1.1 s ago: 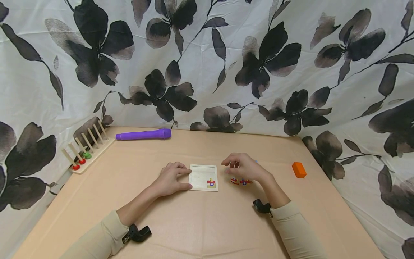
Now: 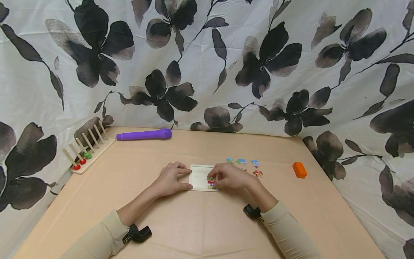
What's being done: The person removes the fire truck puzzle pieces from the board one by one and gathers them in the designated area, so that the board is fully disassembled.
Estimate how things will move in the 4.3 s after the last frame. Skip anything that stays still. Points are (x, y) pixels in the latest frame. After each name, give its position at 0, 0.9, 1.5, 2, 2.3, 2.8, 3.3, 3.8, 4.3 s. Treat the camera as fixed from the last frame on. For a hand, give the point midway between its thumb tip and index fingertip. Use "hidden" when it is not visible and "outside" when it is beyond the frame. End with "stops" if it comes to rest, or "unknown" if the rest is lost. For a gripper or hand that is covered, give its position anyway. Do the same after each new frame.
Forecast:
fire truck puzzle piece with wheel: (212, 183) (212, 184) (212, 183) (212, 183) (211, 183) (217, 181) (227, 174) (233, 171) (240, 171)
right hand: (209, 183) (209, 187) (209, 186) (209, 185) (209, 184) (215, 178) (225, 172) (232, 169) (239, 168)

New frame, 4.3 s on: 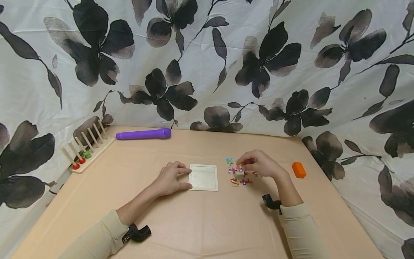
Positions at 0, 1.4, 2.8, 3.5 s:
fire truck puzzle piece with wheel: (239, 170) (259, 178) (260, 182) hidden
right hand: (239, 168) (259, 175) (258, 180) unknown

